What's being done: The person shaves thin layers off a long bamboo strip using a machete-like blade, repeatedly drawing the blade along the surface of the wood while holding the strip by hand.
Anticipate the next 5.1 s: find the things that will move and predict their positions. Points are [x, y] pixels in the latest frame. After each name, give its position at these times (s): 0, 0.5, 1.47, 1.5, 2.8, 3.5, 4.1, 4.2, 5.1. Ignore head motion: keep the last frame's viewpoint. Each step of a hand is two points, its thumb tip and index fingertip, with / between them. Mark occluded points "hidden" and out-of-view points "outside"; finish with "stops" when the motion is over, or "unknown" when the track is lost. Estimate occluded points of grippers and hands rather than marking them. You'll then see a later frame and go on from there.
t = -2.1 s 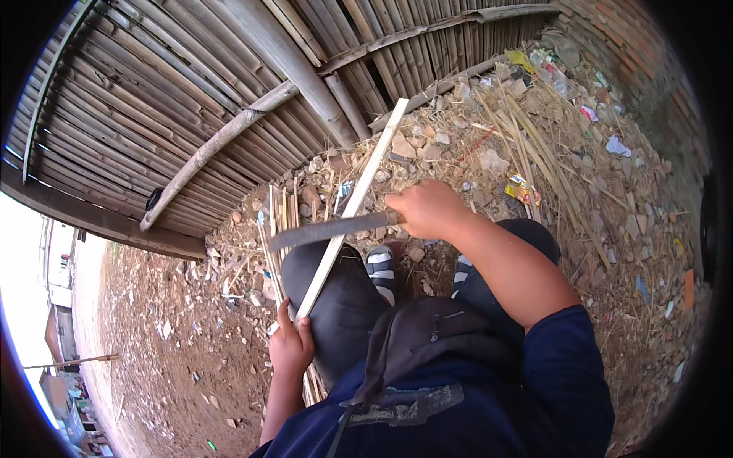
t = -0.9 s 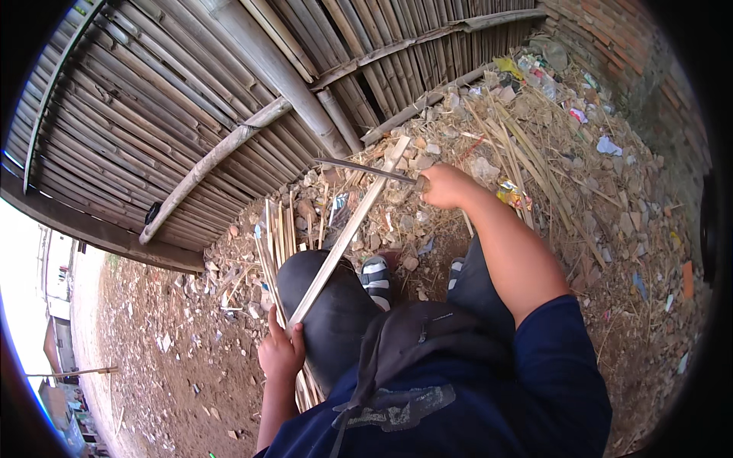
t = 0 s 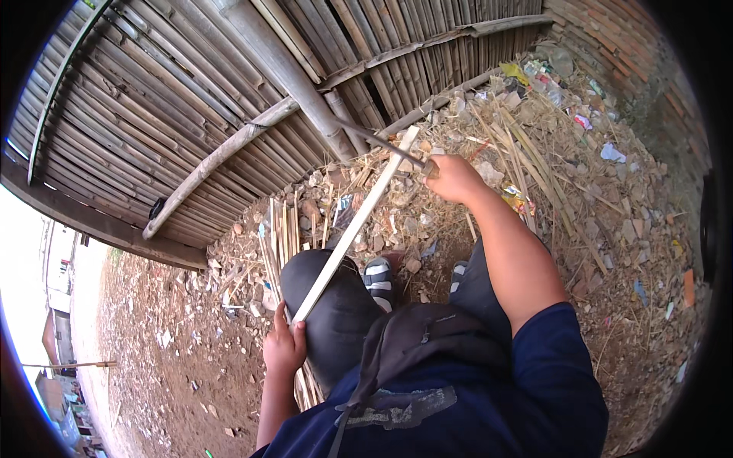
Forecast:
machete with wooden handle: [387, 145] [391, 144] [352, 215] [356, 204] [363, 194] [379, 168] [371, 163] [351, 197] [382, 136]
right hand: [428, 190]/[429, 185] [428, 182]/[428, 179] [406, 228]/[411, 213] [407, 225]/[412, 210] [419, 217]/[424, 198] [409, 203]/[414, 192] [421, 195]/[421, 191] [413, 212]/[413, 208] [424, 184]/[422, 181]

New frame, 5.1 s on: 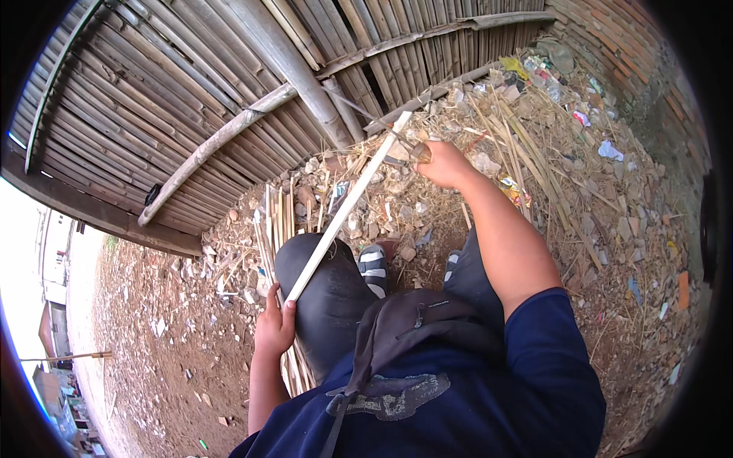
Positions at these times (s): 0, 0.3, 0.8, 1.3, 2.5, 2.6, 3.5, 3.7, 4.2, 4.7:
long pale bamboo strip: [349, 203] [347, 207] [349, 209] [352, 212] [342, 198] [341, 200] [337, 213] [338, 212] [342, 217] [344, 217]
machete with wooden handle: [378, 123] [337, 218] [338, 227] [336, 218] [363, 169] [375, 139] [346, 201] [352, 168] [356, 175] [352, 178]
left hand: [290, 301]/[273, 284] [289, 302]/[274, 287] [288, 301]/[275, 287] [287, 299]/[276, 287] [287, 299]/[277, 286] [287, 300]/[275, 286] [289, 323]/[282, 321] stops
right hand: [419, 171]/[417, 168] [404, 211]/[402, 203] [404, 214]/[399, 208] [405, 210]/[401, 202] [406, 196]/[408, 192] [413, 179]/[414, 175] [412, 206]/[409, 199] [405, 196]/[408, 189] stops

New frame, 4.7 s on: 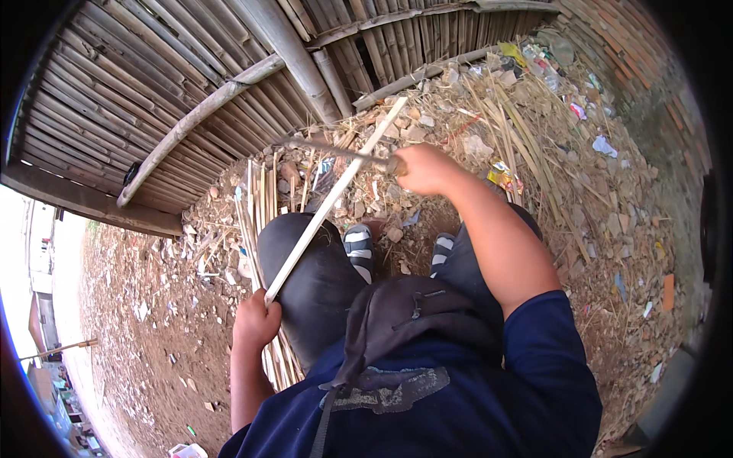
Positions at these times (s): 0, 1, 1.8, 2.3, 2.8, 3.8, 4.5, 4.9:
machete with wooden handle: [346, 153] [362, 141] [375, 138] [376, 146] [373, 148] [349, 164] [356, 148] [337, 177]
right hand: [406, 178]/[405, 171] [405, 173]/[405, 168] [399, 174]/[402, 167] [408, 176]/[410, 171] [404, 185]/[405, 172] [403, 188]/[400, 181] [401, 179]/[404, 170] [395, 190]/[396, 182]

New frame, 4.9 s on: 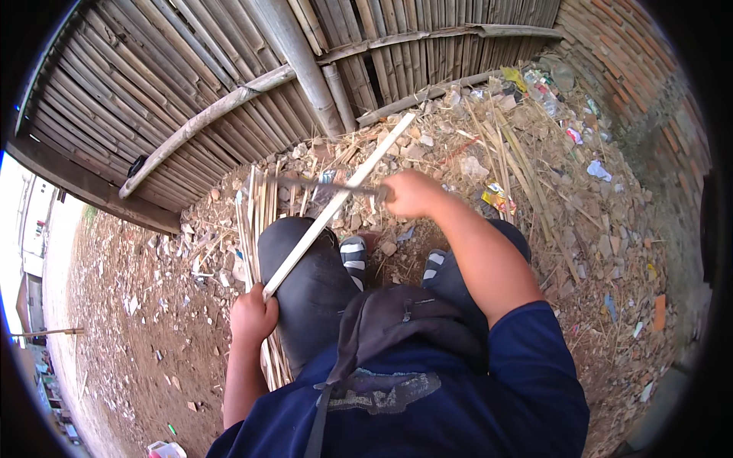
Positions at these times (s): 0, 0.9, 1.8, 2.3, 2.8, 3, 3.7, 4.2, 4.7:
long pale bamboo strip: [338, 200] [337, 204] [332, 198] [333, 200] [334, 197] [335, 199] [333, 204] [330, 141] [358, 75]
machete with wooden handle: [336, 188] [342, 172] [331, 196] [350, 159] [367, 137] [377, 127] [350, 148] [385, 103] [453, 72]
left hand: [269, 301]/[261, 302] [266, 299]/[259, 301] [267, 296]/[261, 297] [266, 296]/[260, 296] [266, 297]/[259, 298] [263, 300]/[256, 300] [246, 196]/[234, 190] [231, 145]/[233, 82] [427, 226]/[407, 185]
right hand: [390, 203]/[392, 196] [396, 197]/[396, 191] [388, 210]/[391, 205] [396, 187]/[394, 179] [408, 180]/[410, 169] [411, 174]/[415, 157] [404, 207]/[401, 197] [404, 177]/[410, 170] [410, 151]/[420, 152]

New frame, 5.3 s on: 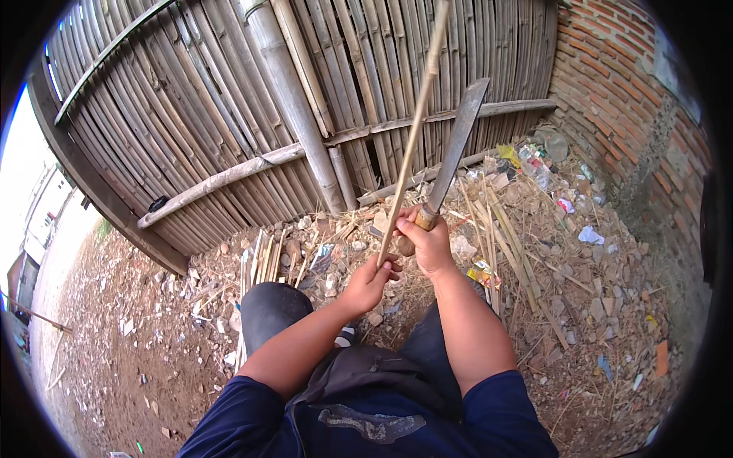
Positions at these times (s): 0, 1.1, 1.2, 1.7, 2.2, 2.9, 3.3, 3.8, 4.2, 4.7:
long pale bamboo strip: [415, 132] [303, 294] [305, 291] [313, 287] [313, 293] [315, 283] [317, 287] [316, 287] [311, 284] [311, 279]
machete with wooden handle: [450, 160] [311, 276] [317, 271] [344, 227] [334, 246] [344, 244] [367, 239] [354, 222] [332, 243] [320, 250]
left hand: [390, 264]/[398, 261] [252, 367]/[250, 379] [252, 366]/[249, 378] [257, 357]/[250, 367] [255, 355]/[247, 364] [257, 353]/[251, 364] [257, 351]/[251, 361] [254, 353]/[248, 361] [255, 348]/[253, 365] [255, 349]/[254, 369]
right hand: [401, 221]/[410, 222] [359, 287]/[359, 272] [360, 286]/[360, 271] [370, 266]/[378, 257] [369, 272]/[375, 263] [366, 279]/[372, 272] [378, 268]/[382, 260] [382, 258]/[385, 254] [374, 268]/[374, 264] [366, 274]/[369, 267]

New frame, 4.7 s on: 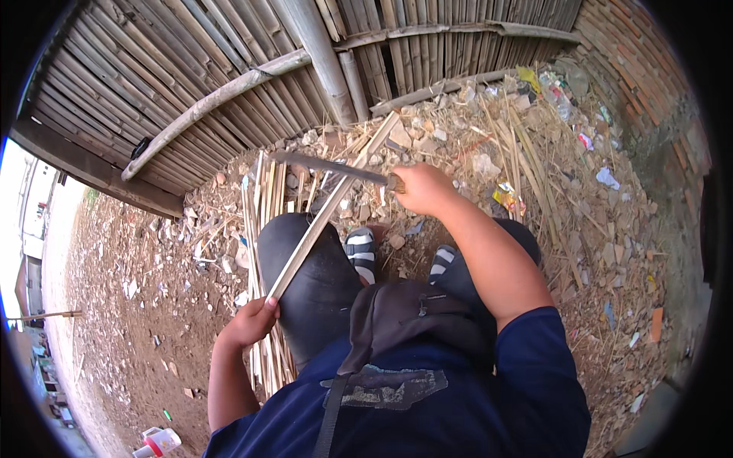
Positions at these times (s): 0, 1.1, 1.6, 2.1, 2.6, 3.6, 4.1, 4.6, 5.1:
long pale bamboo strip: [331, 205] [324, 216] [324, 218] [321, 216] [321, 224] [322, 215] stops
machete with wooden handle: [341, 169] [353, 157] [346, 173] [370, 144] [377, 138] [321, 191] [355, 164] [392, 114] [322, 216]
left hand: [274, 298]/[276, 321] [271, 313]/[271, 331] [272, 313]/[271, 334] [269, 315]/[269, 336] [269, 319]/[266, 339] [276, 318]/[276, 340] [277, 319]/[277, 340] [277, 316]/[270, 322] [285, 314]/[268, 323]
right hand: [397, 196]/[400, 187] [407, 186]/[406, 175] [409, 189]/[405, 180] [418, 176]/[416, 166] [414, 178]/[410, 169] [388, 197]/[385, 191] [409, 186]/[408, 182] [421, 169]/[426, 165] [389, 214]/[384, 205]

